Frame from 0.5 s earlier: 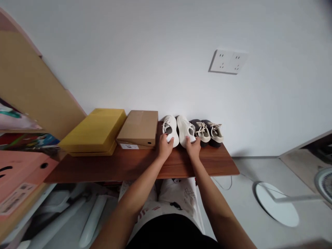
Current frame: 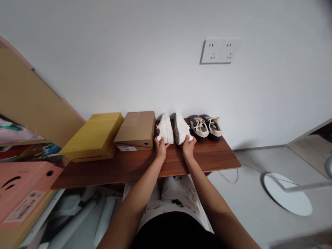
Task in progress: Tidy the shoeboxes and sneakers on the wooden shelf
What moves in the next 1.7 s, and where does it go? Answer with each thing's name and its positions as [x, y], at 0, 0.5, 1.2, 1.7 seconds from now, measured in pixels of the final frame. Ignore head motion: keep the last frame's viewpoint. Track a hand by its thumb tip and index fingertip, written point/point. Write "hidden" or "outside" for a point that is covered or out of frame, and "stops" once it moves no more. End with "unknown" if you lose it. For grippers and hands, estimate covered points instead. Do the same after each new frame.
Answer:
left hand: [162, 137]/[161, 137] [174, 149]/[167, 139] [198, 131]/[199, 132] [190, 144]/[187, 135]
right hand: [188, 137]/[190, 135] [203, 143]/[205, 138] [224, 130]/[223, 130] [227, 141]/[228, 138]

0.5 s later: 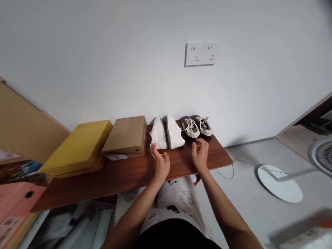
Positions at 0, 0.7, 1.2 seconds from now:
left hand: [167, 152]/[159, 141] [190, 131]/[191, 131] [181, 145]/[178, 136]
right hand: [194, 142]/[197, 137] [215, 127]/[214, 128] [217, 138]/[219, 135]

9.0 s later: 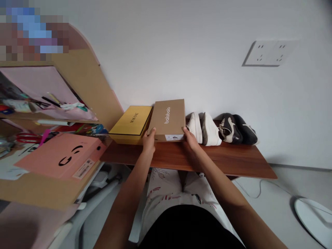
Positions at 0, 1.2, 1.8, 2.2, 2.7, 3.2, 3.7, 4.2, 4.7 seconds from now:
left hand: [155, 129]/[153, 128] [154, 132]/[149, 132] [200, 138]/[191, 133] [203, 141]/[199, 131] [198, 142]/[199, 135] [200, 141]/[200, 132] [236, 141]/[229, 133] [234, 142]/[235, 136] [236, 145]/[237, 140]
right hand: [184, 129]/[179, 131] [183, 131]/[179, 136] [211, 139]/[213, 139] [211, 140]/[214, 135] [205, 140]/[207, 135] [205, 139]/[206, 133] [254, 134]/[252, 139] [243, 139]/[246, 136] [241, 142]/[243, 139]

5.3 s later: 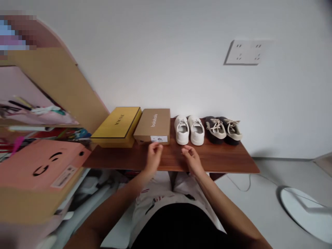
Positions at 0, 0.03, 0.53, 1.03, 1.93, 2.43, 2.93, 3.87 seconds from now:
left hand: [159, 146]/[157, 144] [148, 144]/[148, 144] [108, 134]/[104, 136] [118, 148]/[120, 148] [188, 139]/[186, 133] [181, 140]/[173, 136] [225, 133]/[223, 131] [150, 163]/[151, 160]
right hand: [184, 148]/[185, 148] [177, 148]/[178, 149] [160, 132]/[164, 135] [150, 139]/[147, 133] [196, 135]/[201, 134] [210, 142]/[212, 142] [238, 133]/[239, 133] unknown

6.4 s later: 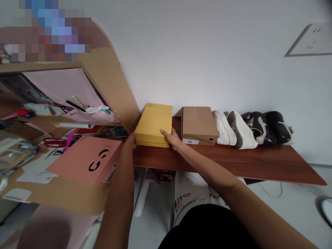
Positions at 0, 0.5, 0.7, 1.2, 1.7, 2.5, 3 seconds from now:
yellow shoebox: [154, 124] [153, 121] [154, 122] [157, 123] [160, 120] [156, 124] [157, 124]
left hand: [142, 127]/[145, 129] [140, 121]/[141, 123] [145, 120]/[146, 121] [143, 122]/[150, 126] [146, 132]/[149, 132] [142, 131]/[139, 125] [143, 131]/[139, 127]
right hand: [161, 130]/[166, 127] [161, 129]/[165, 127] [158, 124]/[161, 123] [162, 123]/[169, 120] [169, 124]/[171, 117] [165, 133]/[165, 133] [166, 134]/[166, 134]

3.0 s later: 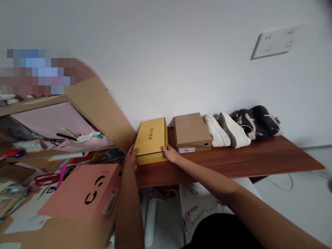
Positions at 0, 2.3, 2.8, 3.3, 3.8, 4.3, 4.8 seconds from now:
left hand: [139, 150]/[134, 146] [173, 137]/[180, 134] [181, 149]/[182, 148] [177, 146]/[171, 144] [177, 144]/[172, 143] [217, 153]/[206, 146] [229, 142]/[217, 138]
right hand: [161, 148]/[163, 147] [196, 133]/[192, 129] [217, 134]/[212, 127] [206, 143]/[205, 139] [205, 143]/[202, 140] [253, 142]/[254, 141] [238, 143]/[241, 138]

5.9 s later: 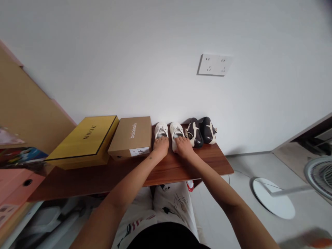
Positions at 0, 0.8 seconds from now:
left hand: [173, 142]/[167, 143] [202, 148]/[199, 139]
right hand: [176, 152]/[175, 143] [207, 138]/[212, 138]

